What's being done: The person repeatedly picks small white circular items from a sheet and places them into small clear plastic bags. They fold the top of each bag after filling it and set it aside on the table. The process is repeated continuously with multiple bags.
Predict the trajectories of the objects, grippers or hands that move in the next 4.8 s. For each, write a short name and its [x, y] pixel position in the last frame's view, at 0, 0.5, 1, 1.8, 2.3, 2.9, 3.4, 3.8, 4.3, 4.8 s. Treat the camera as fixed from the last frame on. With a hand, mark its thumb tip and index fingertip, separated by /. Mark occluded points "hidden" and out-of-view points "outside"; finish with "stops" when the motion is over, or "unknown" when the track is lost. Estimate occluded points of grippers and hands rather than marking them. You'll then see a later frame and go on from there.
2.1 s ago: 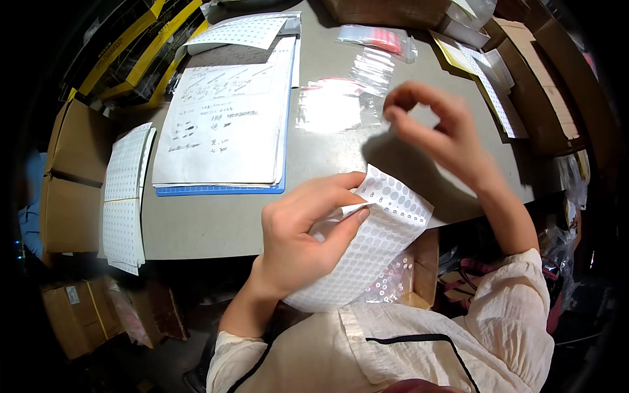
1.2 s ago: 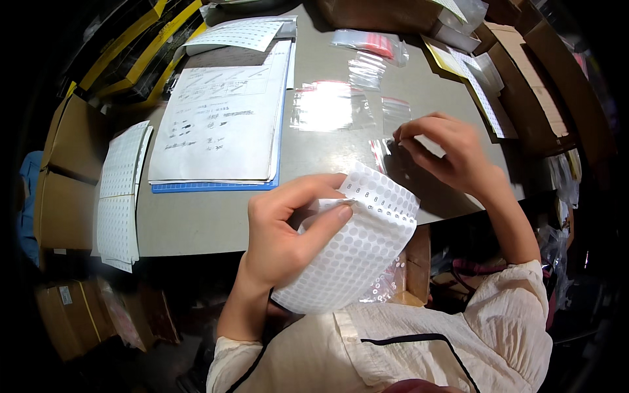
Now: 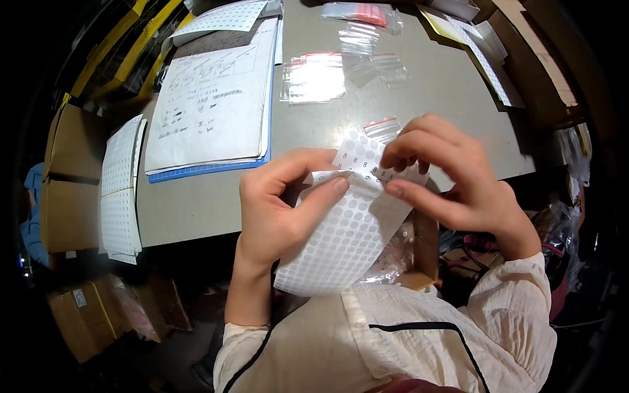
white sticker sheet printed with 6s: [334, 236] [343, 238] [349, 257] [343, 230] [355, 250] [347, 254] [344, 243] [349, 229] [333, 227] [325, 226]
white sticker sheet printed with 8s: [366, 159] [382, 171] [385, 201] [362, 148] [356, 152] [341, 151] [356, 148] [355, 144] [340, 149] [327, 148]
small clear zip bag with red seal: [383, 131] [383, 131] [397, 148] hidden hidden hidden hidden hidden hidden hidden
left hand: [339, 186]/[336, 165] [338, 196]/[333, 180] [309, 231]/[311, 210] [316, 181]/[315, 172] [335, 213]/[342, 194] [339, 214]/[344, 200] [340, 201]/[342, 183] [337, 180]/[342, 160] [316, 175]/[319, 159] [311, 175]/[312, 157]
right hand: [399, 184]/[399, 165] [418, 147]/[420, 139] [411, 141]/[417, 122] [412, 155]/[405, 133] [400, 135]/[387, 101] [361, 171]/[344, 118] [375, 161]/[366, 133] [377, 166]/[366, 138] [382, 145]/[376, 117] [383, 150]/[367, 138]

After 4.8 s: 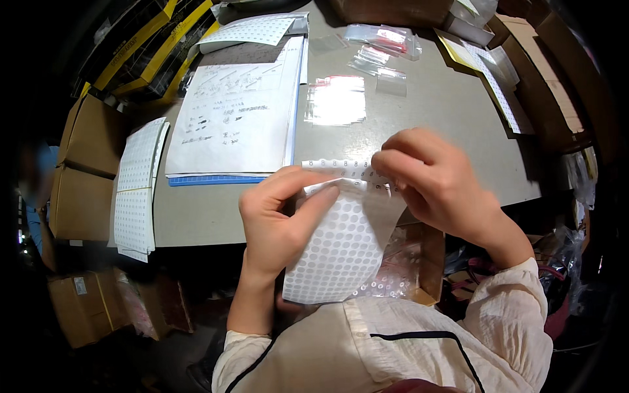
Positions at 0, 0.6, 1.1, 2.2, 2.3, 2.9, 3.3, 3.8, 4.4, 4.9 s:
white sticker sheet printed with 6s: [339, 243] [340, 239] [339, 238] [346, 277] [346, 284] [359, 286] [346, 289] [349, 281] [348, 278] [353, 282]
white sticker sheet printed with 8s: [346, 170] [355, 171] [359, 172] [386, 228] [391, 241] [404, 236] [384, 236] [376, 219] [367, 208] [384, 224]
bunch of clear zip bags with red seals: [391, 82] [400, 82] [393, 123] [406, 137] [405, 137] [407, 146] stops
small clear zip bag with red seal: hidden hidden hidden hidden hidden [390, 189] [366, 177] stops
left hand: [330, 194]/[332, 177] [329, 192]/[327, 180] [333, 193]/[331, 180] [348, 235]/[355, 223] [351, 241]/[360, 230] [378, 244]/[381, 233] [346, 242]/[350, 231] [355, 238]/[355, 226] [359, 231]/[359, 219] [358, 237]/[361, 226]
right hand: [398, 174]/[383, 163] [390, 77]/[395, 80] [371, 107]/[391, 101] [404, 184]/[428, 169] [402, 188]/[427, 172] [419, 176]/[412, 158] [417, 160]/[403, 134] [410, 152]/[412, 134] [406, 231]/[398, 224] [377, 189]/[384, 177]

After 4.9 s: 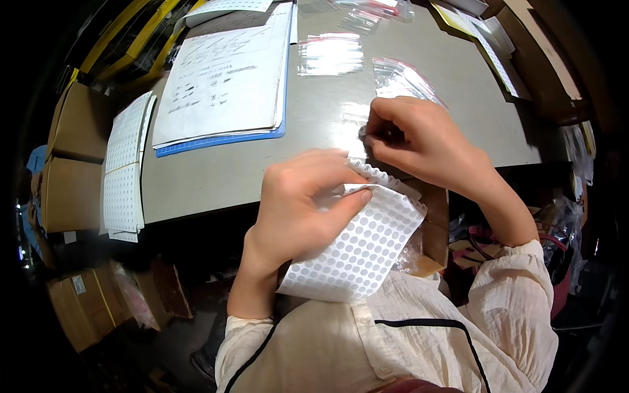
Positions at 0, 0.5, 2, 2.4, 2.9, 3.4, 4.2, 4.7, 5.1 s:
white sticker sheet printed with 6s: [354, 244] [342, 238] [358, 265] [359, 266] [360, 275] [374, 270] [365, 282] [358, 232] [347, 231]
white sticker sheet printed with 8s: [383, 179] [345, 168] [388, 209] [389, 209] [388, 222] [401, 215] [395, 231] [368, 160] [355, 156]
small clear zip bag with red seal: [358, 128] [376, 148] [377, 160] [372, 159] [371, 172] [371, 166] hidden hidden hidden
small clear zip bag with red seal: hidden hidden [418, 147] [408, 144] [411, 149] [412, 156] [404, 216] hidden hidden
left hand: [357, 195]/[359, 182] [317, 194]/[319, 179] [364, 219]/[367, 216] [359, 219]/[362, 215] [356, 232]/[363, 225] [366, 221]/[373, 216] [358, 238]/[365, 229] [339, 184]/[338, 172] [330, 177]/[329, 168]
right hand: [374, 143]/[381, 132] [412, 186]/[416, 170] [427, 141]/[428, 138] [417, 141]/[427, 125] [443, 168]/[440, 145] [439, 143]/[445, 135] [436, 203]/[432, 190] [426, 176]/[424, 156] [420, 180]/[419, 169]

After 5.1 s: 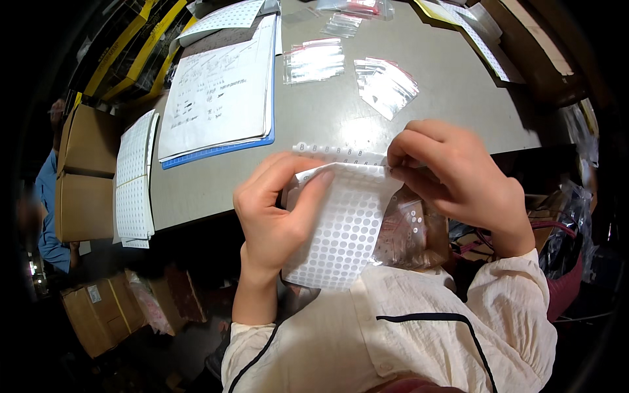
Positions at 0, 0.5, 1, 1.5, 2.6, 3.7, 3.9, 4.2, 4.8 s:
white sticker sheet printed with 6s: [339, 226] [329, 211] [326, 216] [366, 202] [366, 190] [416, 228] [397, 240] [394, 241] [387, 243]
white sticker sheet printed with 8s: [342, 154] [321, 140] [323, 151] [378, 133] [371, 141] hidden hidden hidden hidden
bunch of clear zip bags with red seals: [384, 85] [377, 76] [377, 72] stops
small clear zip bag with red seal: hidden hidden hidden [435, 96] [400, 50] [405, 31] stops
small clear zip bag with red seal: hidden hidden hidden hidden hidden [410, 107] [419, 103] [435, 92] [434, 77]
left hand: [320, 176]/[318, 167] [295, 160]/[293, 153] [296, 172]/[292, 165] [351, 151]/[348, 143] [342, 157]/[338, 149] [420, 208]/[424, 203] [419, 209]/[417, 204] stops
right hand: [409, 173]/[406, 161] [396, 95]/[400, 92] [422, 102]/[421, 97] [429, 87]/[430, 94] [422, 53]/[421, 60] [435, 111]/[441, 112] [432, 109]/[450, 105] [448, 95]/[466, 99] [444, 105]/[441, 95]

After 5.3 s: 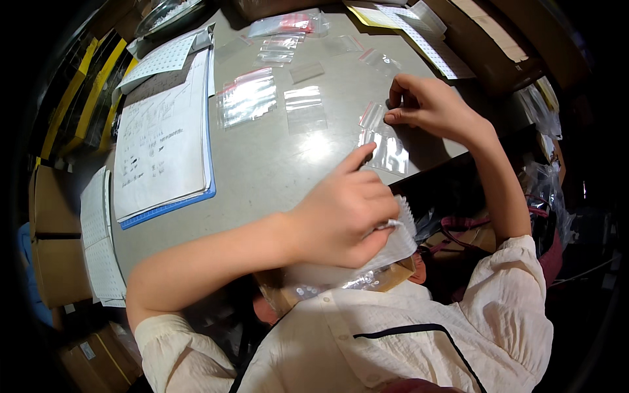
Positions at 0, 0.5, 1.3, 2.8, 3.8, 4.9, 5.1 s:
white sticker sheet printed with 6s: [374, 253] [370, 218] [369, 216] [366, 233] [284, 256] [288, 239] [292, 237]
white sticker sheet printed with 8s: [404, 211] [399, 190] [389, 156] [406, 180] [275, 211] [295, 180] [300, 181]
small clear zip bag with red seal: [385, 153] [385, 153] [385, 153] [385, 153] [357, 229] hidden hidden
left hand: [380, 224]/[381, 219] [379, 176]/[377, 164] [382, 178]/[382, 170] [382, 192]/[387, 185] [233, 242]/[231, 228] [262, 208]/[262, 196] [264, 208]/[265, 196]
right hand: [390, 116]/[401, 106] [410, 170]/[409, 150] [417, 171]/[419, 157] [395, 57]/[398, 44] [392, 221]/[375, 211] [311, 119]/[307, 107] [319, 97]/[323, 95]

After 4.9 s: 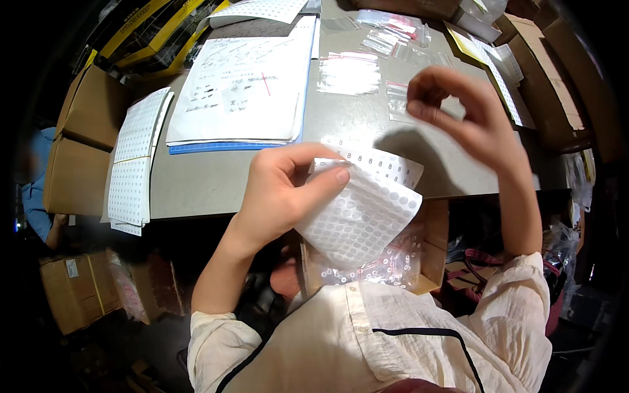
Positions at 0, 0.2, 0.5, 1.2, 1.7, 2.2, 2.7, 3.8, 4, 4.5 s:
white sticker sheet printed with 6s: [356, 216] [362, 215] [360, 215] [360, 210] [363, 214] [375, 216] [397, 247] [388, 238] [386, 246] [382, 259]
white sticker sheet printed with 8s: [381, 163] [385, 166] [383, 165] [380, 159] [379, 161] [378, 155] hidden [400, 188] [403, 203] [389, 222]
bunch of clear zip bags with red seals: [401, 101] [403, 100] [403, 102] [386, 78] [413, 120] [422, 132] [422, 132] [407, 138] [413, 145] [397, 170]
left hand: [343, 178]/[343, 167] [345, 179]/[345, 169] [346, 182]/[347, 171] [343, 178]/[343, 168] [340, 176]/[342, 165] [368, 178]/[367, 168] [378, 185]/[386, 180] [356, 204]/[371, 197] [349, 213]/[369, 206] [329, 248]/[344, 226]
right hand: [411, 115]/[411, 104] [413, 99]/[414, 99] [407, 100]/[420, 89] [369, 66]/[382, 56] [423, 136]/[429, 127] [414, 181]/[417, 161] [403, 201]/[401, 194] [418, 145]/[422, 132] [429, 130]/[441, 120] [416, 204]/[397, 164]

